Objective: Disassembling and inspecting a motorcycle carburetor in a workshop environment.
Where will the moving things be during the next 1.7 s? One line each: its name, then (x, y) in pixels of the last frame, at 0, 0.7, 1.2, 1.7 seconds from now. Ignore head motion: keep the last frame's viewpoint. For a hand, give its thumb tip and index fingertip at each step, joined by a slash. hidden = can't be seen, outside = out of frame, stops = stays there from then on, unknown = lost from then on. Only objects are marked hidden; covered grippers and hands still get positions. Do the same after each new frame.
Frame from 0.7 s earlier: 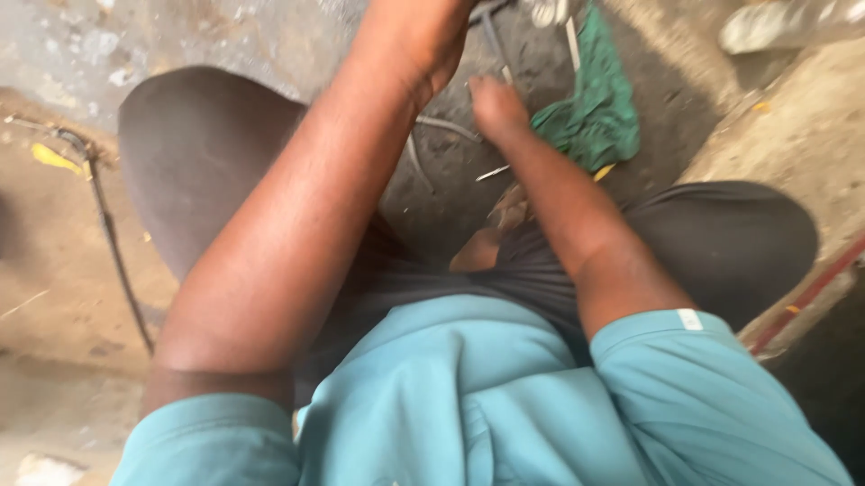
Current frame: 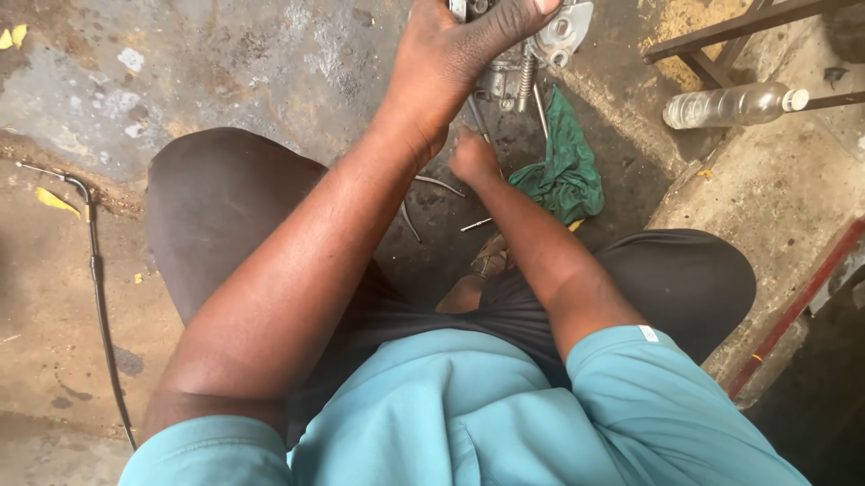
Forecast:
metal motorcycle carburetor: (520, 43) (515, 16) (504, 21) (497, 21)
left hand: (538, 11)/(535, 9) (541, 35)/outside (534, 40)/outside (525, 31)/outside
right hand: (455, 147)/(459, 138) (626, 7)/(626, 2) (571, 12)/(586, 1) (567, 21)/(574, 14)

